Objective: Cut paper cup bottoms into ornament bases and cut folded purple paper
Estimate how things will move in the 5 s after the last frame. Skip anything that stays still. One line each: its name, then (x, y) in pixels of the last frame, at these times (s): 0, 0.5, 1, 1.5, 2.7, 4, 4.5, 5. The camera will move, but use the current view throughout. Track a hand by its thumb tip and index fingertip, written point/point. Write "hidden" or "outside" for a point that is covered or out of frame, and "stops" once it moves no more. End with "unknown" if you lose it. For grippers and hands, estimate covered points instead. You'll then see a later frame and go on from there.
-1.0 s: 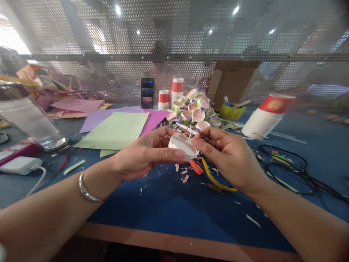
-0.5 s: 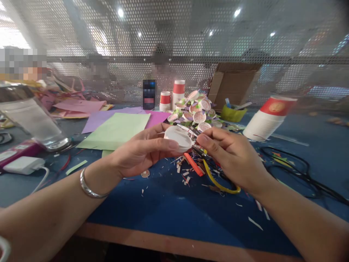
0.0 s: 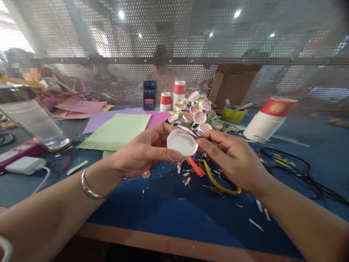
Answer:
larger white paper cup bottom: (182, 143) (183, 146) (182, 146) (185, 150) (182, 153) (177, 166) stops
smaller white paper cup bottom: hidden hidden hidden hidden hidden (168, 135) (173, 142) (174, 144)
small metal scissors: (196, 136) (196, 136) (196, 137) (198, 139) (198, 140) (194, 146) (195, 142) (196, 142)
left hand: (183, 158)/(178, 138) (180, 157)/(181, 137) (180, 161)/(182, 135) (184, 168)/(182, 139) (182, 136)/(179, 141) (165, 126)/(172, 126) (177, 132)/(183, 133) (174, 133)/(179, 134)
right hand: (196, 141)/(199, 153) (195, 144)/(197, 155) (195, 145)/(197, 155) (197, 146)/(202, 160) (187, 150)/(192, 151) (185, 152)/(191, 157) (189, 146)/(200, 159) (189, 145)/(201, 159)

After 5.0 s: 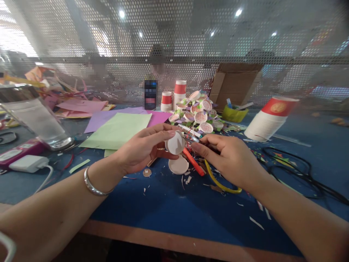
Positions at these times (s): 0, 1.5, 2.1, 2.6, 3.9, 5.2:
larger white paper cup bottom: (178, 165) (178, 165) (181, 171) (185, 159) (188, 147) (186, 151)
smaller white paper cup bottom: (175, 143) (174, 157) hidden hidden (181, 150) hidden
small metal scissors: (197, 141) (194, 147) (192, 154) (198, 148) (203, 139) (205, 142)
left hand: (175, 132)/(181, 133) (177, 159)/(179, 157) (182, 161)/(178, 162) (188, 146)/(189, 153) (178, 135)/(189, 145) (186, 146)/(196, 149)
right hand: (190, 144)/(202, 158) (186, 152)/(195, 157) (186, 161)/(191, 163) (192, 154)/(195, 153) (195, 146)/(195, 143) (192, 145)/(194, 140)

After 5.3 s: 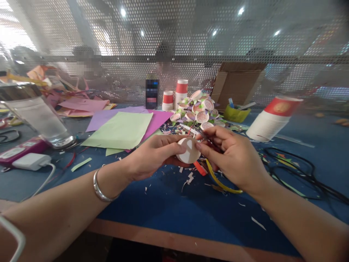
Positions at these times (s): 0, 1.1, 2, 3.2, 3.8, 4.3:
left hand: (189, 148)/(199, 144) (190, 150)/(199, 131) (182, 145)/(194, 134) (191, 143)/(193, 133) (189, 150)/(191, 132) (192, 151)/(193, 145)
right hand: (194, 143)/(196, 139) (201, 148)/(202, 140) (199, 148)/(200, 142) (197, 149)/(198, 146) (199, 143)/(199, 140) (191, 147)/(194, 145)

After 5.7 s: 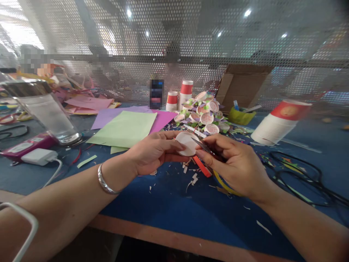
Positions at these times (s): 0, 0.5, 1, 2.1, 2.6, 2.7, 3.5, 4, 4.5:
larger white paper cup bottom: (187, 144) (183, 133) (184, 131) (191, 130) (189, 129) (189, 128) (192, 123) (186, 125) (188, 126)
small metal scissors: (206, 148) (198, 144) (197, 143) (199, 142) (198, 142) (198, 141) (199, 141) (197, 142) (204, 135)
left hand: (187, 148)/(195, 141) (186, 141)/(190, 130) (177, 140)/(192, 122) (192, 140)/(198, 132) (190, 140)/(196, 139) (190, 140)/(196, 139) (188, 138)/(202, 122) (184, 134)/(194, 120) (187, 138)/(194, 121)
right hand: (196, 153)/(197, 150) (200, 145)/(197, 154) (200, 145)/(202, 163) (200, 143)/(208, 162) (198, 142)/(207, 161) (199, 143)/(206, 160) (200, 142)/(208, 160) (199, 141)/(209, 161) (207, 136)/(212, 156)

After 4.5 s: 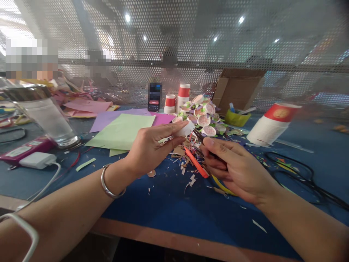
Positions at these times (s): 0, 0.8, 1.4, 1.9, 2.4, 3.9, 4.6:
larger white paper cup bottom: (185, 129) (187, 127) (177, 128) (185, 164) (186, 168) (186, 156) (186, 159)
small metal scissors: (200, 138) (199, 140) (199, 139) (200, 148) (202, 152) (195, 146) (195, 149)
left hand: (184, 140)/(191, 124) (178, 137)/(196, 127) (177, 134)/(178, 133) (188, 156)/(190, 162) (194, 160)/(192, 166) (196, 152)/(189, 155) (196, 156)/(196, 156)
right hand: (203, 138)/(208, 158) (201, 143)/(211, 161) (201, 139)/(206, 157) (190, 156)/(194, 156) (192, 157)/(196, 163) (197, 150)/(203, 164) (196, 153)/(210, 171)

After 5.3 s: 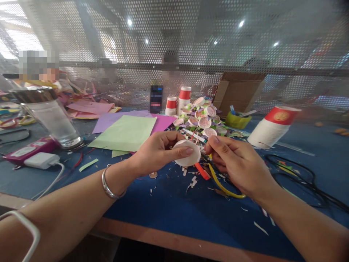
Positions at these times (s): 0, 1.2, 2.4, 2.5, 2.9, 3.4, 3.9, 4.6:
larger white paper cup bottom: (187, 154) (193, 159) (184, 136) (184, 137) (184, 137) (182, 137) (186, 147) (187, 166)
small metal scissors: (206, 140) (208, 145) (197, 147) (197, 148) (196, 148) (196, 148) (206, 143) (205, 151)
left hand: (196, 151)/(189, 151) (192, 166)/(189, 153) (189, 153)/(186, 128) (190, 153)/(186, 128) (192, 151)/(185, 129) (191, 151)/(182, 130) (194, 146)/(196, 148) (199, 160)/(194, 170)
right hand: (209, 140)/(209, 157) (201, 152)/(200, 154) (196, 156)/(202, 167) (197, 156)/(202, 167) (197, 156)/(203, 168) (196, 156)/(204, 168) (200, 151)/(208, 157) (194, 159)/(196, 158)

